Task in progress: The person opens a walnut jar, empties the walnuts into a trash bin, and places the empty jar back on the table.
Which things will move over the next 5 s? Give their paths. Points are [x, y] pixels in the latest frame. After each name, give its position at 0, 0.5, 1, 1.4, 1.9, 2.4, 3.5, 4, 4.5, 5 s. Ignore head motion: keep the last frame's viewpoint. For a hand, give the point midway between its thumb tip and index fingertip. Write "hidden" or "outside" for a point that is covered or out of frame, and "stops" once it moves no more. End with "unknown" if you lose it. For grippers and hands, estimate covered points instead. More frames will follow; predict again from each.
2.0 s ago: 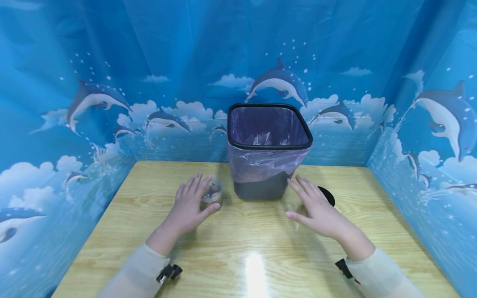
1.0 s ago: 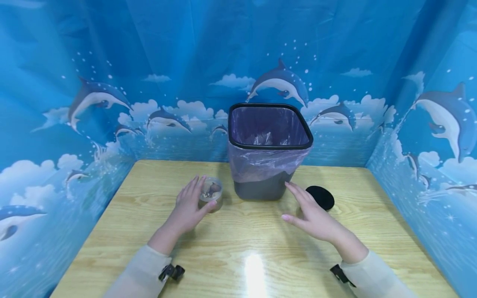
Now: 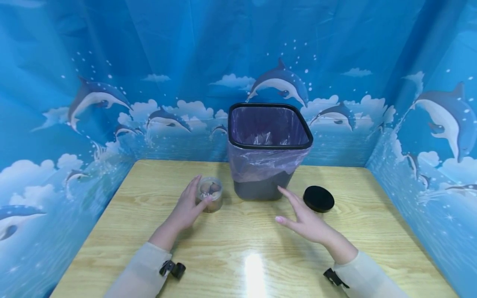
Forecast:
clear plastic jar of walnuts: [211, 197] [211, 197] [211, 197] [210, 197] [210, 197] [210, 198] [214, 203] [219, 205] [223, 206] [228, 208]
clear plastic jar lid: [209, 188] [209, 188] [209, 188] [208, 189] [209, 189] [209, 190] [212, 193] [217, 196] [221, 197] [226, 198]
left hand: [204, 185] [203, 184] [204, 186] [207, 187] [207, 188] [207, 189] [211, 193] [215, 195] [220, 196] [224, 198]
right hand: [277, 202] [275, 202] [274, 204] [273, 206] [269, 208] [266, 209] [258, 207] [257, 207] [254, 206] [250, 205]

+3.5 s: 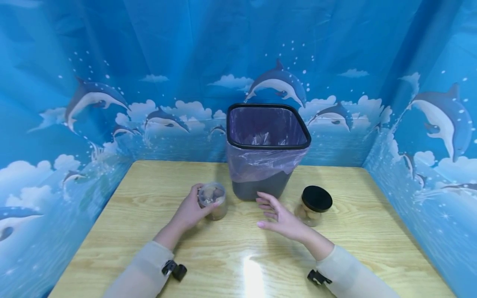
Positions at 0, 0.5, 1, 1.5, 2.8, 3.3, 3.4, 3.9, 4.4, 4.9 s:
clear plastic jar of walnuts: [213, 204] [218, 206] [222, 206] [227, 208] [233, 208] [236, 208] [236, 208] [239, 208] [241, 208] [244, 208]
clear plastic jar lid: [211, 194] [215, 196] [220, 197] [225, 198] [230, 199] [233, 200] [233, 200] [235, 201] stops
left hand: [210, 193] [214, 196] [218, 197] [223, 199] [230, 200] [232, 200] [232, 200] [234, 202] stops
right hand: [257, 207] [255, 207] [253, 207] [249, 205] [243, 203] [241, 203] [241, 203] [241, 205] [244, 206] [245, 208]

